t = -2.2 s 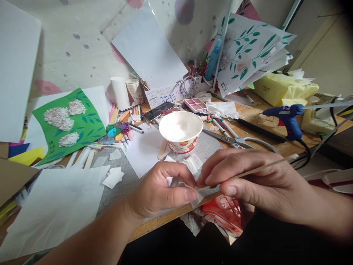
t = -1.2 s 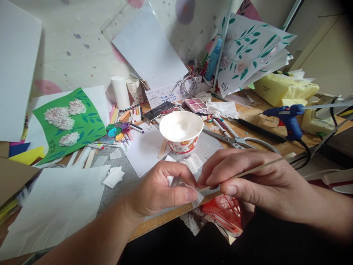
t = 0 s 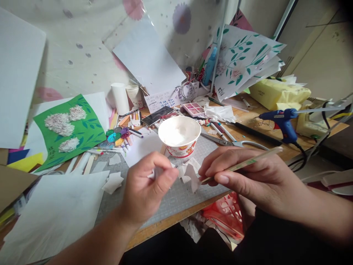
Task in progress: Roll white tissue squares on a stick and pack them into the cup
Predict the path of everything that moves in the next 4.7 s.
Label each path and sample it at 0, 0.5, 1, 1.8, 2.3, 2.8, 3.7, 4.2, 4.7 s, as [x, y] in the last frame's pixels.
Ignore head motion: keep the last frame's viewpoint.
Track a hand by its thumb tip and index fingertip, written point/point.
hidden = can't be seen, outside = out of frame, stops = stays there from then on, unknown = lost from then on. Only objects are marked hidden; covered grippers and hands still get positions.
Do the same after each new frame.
thin wooden stick: [242, 165] [237, 171] [234, 172] [229, 118] [214, 117] [224, 98] [284, 132] [311, 135] [324, 144]
white tissue square: [192, 177] [193, 178] [192, 176] [199, 131] [190, 126] hidden hidden hidden hidden
white tissue square: [154, 173] [175, 184] [173, 183] [171, 147] [169, 138] [161, 137] [159, 146] stops
left hand: [176, 166]/[171, 179] [201, 190]/[192, 188] [191, 179]/[190, 189] [166, 149]/[163, 157] [162, 141]/[166, 137] [156, 137]/[158, 137] [160, 141]/[158, 135] stops
right hand: [211, 181]/[208, 188] [205, 184]/[198, 185] [205, 186]/[197, 187] [215, 116]/[214, 123] [199, 122]/[197, 126] [195, 106]/[199, 115] [256, 136]/[250, 137] [279, 136]/[269, 137] [287, 144]/[277, 143]

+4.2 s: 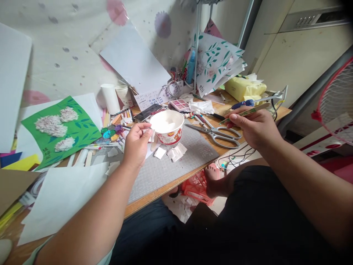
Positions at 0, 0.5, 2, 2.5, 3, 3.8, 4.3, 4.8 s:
thin wooden stick: [246, 113] [252, 118] [260, 126] [257, 131] [249, 132] [205, 136] [195, 137] [197, 138]
white tissue square: [152, 135] [151, 134] [156, 138] [159, 135] [157, 135] [162, 141] hidden hidden
left hand: [153, 130]/[151, 125] [153, 131]/[151, 126] [158, 134]/[155, 128] [161, 135]/[157, 129] [160, 135]/[157, 129] [165, 141]/[159, 142] [163, 139]/[160, 142] [167, 139]/[162, 143]
right hand: [228, 116]/[227, 118] [232, 120]/[231, 122] [235, 129]/[233, 130] [233, 131]/[230, 132] [228, 132]/[224, 134] [187, 139]/[184, 141] [178, 144]/[170, 137] [179, 143]/[170, 139]

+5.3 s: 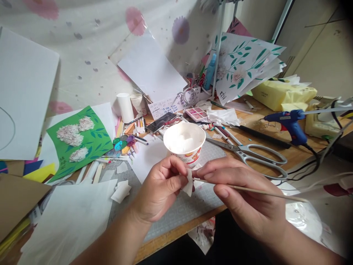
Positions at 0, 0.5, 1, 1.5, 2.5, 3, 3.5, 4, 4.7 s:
thin wooden stick: [248, 190] [247, 189] [248, 191] [249, 202] [237, 200] [263, 157] [243, 170] [242, 182] [241, 181]
white tissue square: [189, 183] [189, 183] [189, 184] [194, 180] [190, 179] [210, 152] [192, 169] [191, 178] [192, 178]
white tissue square: hidden hidden hidden hidden hidden [171, 148] [158, 174] [173, 181] [174, 181]
left hand: [192, 177]/[184, 175] [192, 177]/[184, 176] [193, 178]/[185, 177] [191, 175]/[186, 175] [185, 174]/[187, 184] [165, 151]/[165, 162] [173, 164]/[173, 166] [189, 177]/[189, 185] [191, 178]/[190, 185]
right hand: [213, 189]/[203, 186] [213, 186]/[202, 184] [213, 186]/[203, 187] [213, 187]/[203, 187] [205, 189]/[195, 188] [232, 152]/[229, 150] [214, 168]/[210, 165] [213, 183]/[207, 180] [211, 180]/[204, 177]

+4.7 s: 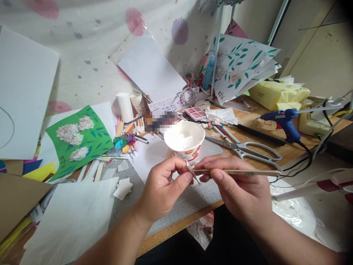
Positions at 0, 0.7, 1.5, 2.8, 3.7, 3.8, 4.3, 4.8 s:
thin wooden stick: [238, 172] [239, 178] [243, 129] [224, 160] [237, 176] [237, 176] [236, 178] [236, 179]
white tissue square: [192, 172] [192, 172] [198, 130] [187, 168] [184, 177] [184, 177] [183, 180] [183, 182]
white tissue square: [175, 175] [175, 175] [179, 159] [171, 172] hidden hidden hidden hidden
left hand: [192, 173]/[190, 179] [192, 172]/[192, 179] [176, 158]/[180, 168] [186, 165]/[181, 163] [188, 167]/[186, 173] [189, 167]/[186, 173] [190, 169]/[185, 175] [189, 171]/[185, 176]
right hand: [210, 173]/[204, 169] [208, 176]/[201, 176] [219, 126]/[214, 125] [207, 164]/[201, 160] [208, 178]/[198, 174] [208, 180]/[198, 176] [206, 182]/[198, 178] [206, 183]/[197, 179]

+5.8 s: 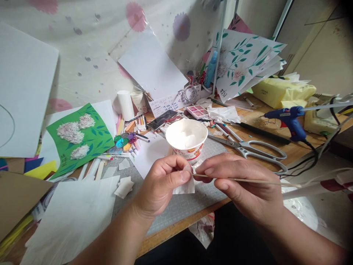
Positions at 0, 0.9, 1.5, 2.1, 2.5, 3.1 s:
thin wooden stick: [245, 180] [246, 180] [246, 181] [243, 176] [237, 175] [239, 165]
white tissue square: [186, 184] [186, 185] [187, 186] [191, 181] [194, 178] [192, 164]
right hand: [211, 184]/[203, 178] [212, 185]/[203, 179] [213, 184]/[202, 180] [211, 181]/[203, 180] [208, 181]/[201, 183] [209, 168]/[204, 175]

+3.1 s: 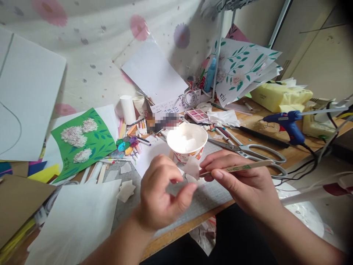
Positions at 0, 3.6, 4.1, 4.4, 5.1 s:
thin wooden stick: [237, 169] [217, 182] [224, 170] [223, 166] [227, 164]
white tissue square: [192, 168] [196, 175] [197, 177] [198, 175] [197, 180]
right hand: [209, 171]/[204, 178] [203, 188]/[203, 190] [208, 175]/[204, 176] [212, 169]/[208, 171] [215, 168]/[211, 165]

